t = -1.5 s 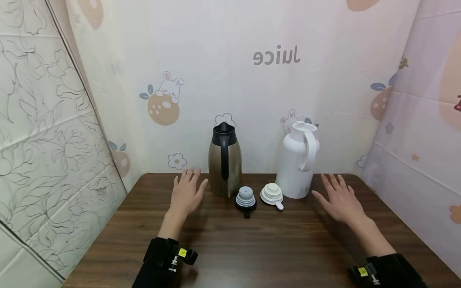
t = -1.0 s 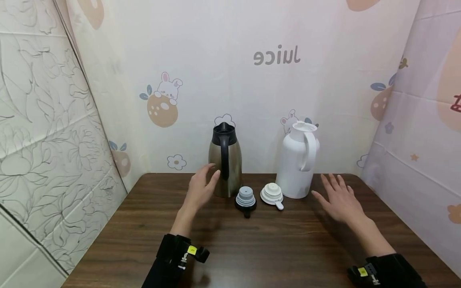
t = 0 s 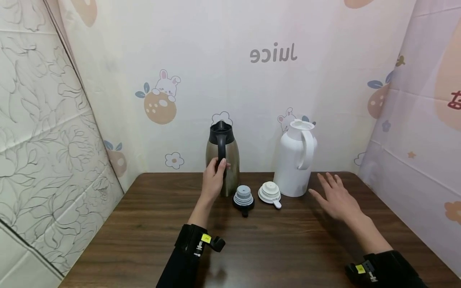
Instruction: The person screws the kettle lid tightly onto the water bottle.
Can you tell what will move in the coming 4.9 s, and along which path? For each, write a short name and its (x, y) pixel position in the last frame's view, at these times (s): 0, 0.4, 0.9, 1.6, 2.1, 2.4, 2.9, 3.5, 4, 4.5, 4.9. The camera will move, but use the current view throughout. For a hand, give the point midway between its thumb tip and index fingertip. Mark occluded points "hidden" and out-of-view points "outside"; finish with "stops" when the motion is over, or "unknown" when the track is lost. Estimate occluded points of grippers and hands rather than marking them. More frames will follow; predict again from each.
steel thermos jug with black handle: (223, 161) (223, 160) (221, 161) (220, 162) (220, 163) (220, 163) (220, 163) (219, 166) (218, 170) (217, 173) (216, 177)
left hand: (232, 161) (232, 161) (226, 160) (218, 161) (219, 158) (219, 156) (219, 159) (214, 162) (209, 164) (204, 169) (201, 173)
right hand: (324, 184) (323, 186) (322, 189) (317, 195) (301, 198) (291, 199) (282, 199) (282, 200) stops

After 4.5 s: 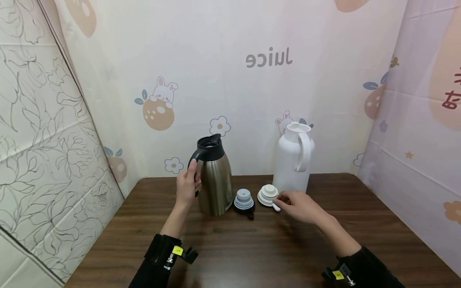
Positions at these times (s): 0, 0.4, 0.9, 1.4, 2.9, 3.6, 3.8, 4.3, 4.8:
steel thermos jug with black handle: (214, 177) (213, 180) (211, 185) (211, 192) (214, 204) (214, 203) stops
left hand: (201, 173) (198, 177) (194, 182) (190, 188) (189, 199) (187, 196) (186, 196) stops
right hand: (282, 204) (282, 205) (282, 205) (282, 206) (283, 206) (278, 205) (275, 201) (262, 194) (249, 193)

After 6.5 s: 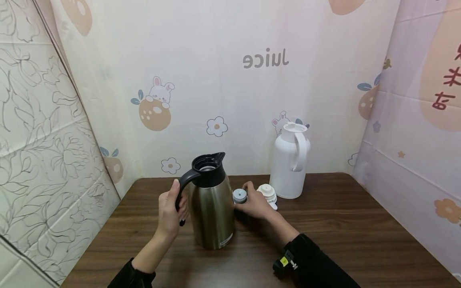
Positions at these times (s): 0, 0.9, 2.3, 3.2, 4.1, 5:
black and gray screw lid: (241, 198) (244, 191) (246, 181) (251, 176) (257, 174) (265, 161)
right hand: (245, 198) (248, 190) (252, 173) (261, 165) (267, 160) (273, 146)

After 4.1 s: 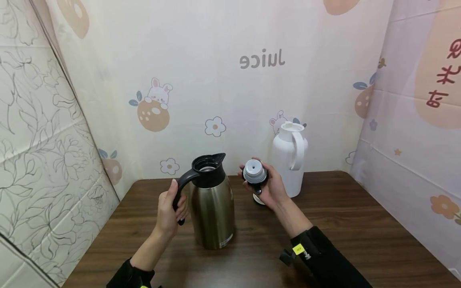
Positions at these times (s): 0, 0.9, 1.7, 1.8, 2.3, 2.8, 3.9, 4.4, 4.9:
black and gray screw lid: (255, 174) (262, 160) (239, 145) (235, 145) (220, 146) (213, 154) (211, 160) stops
right hand: (264, 160) (270, 145) (245, 129) (240, 129) (219, 135) (208, 146) (202, 158) (203, 162) (200, 162)

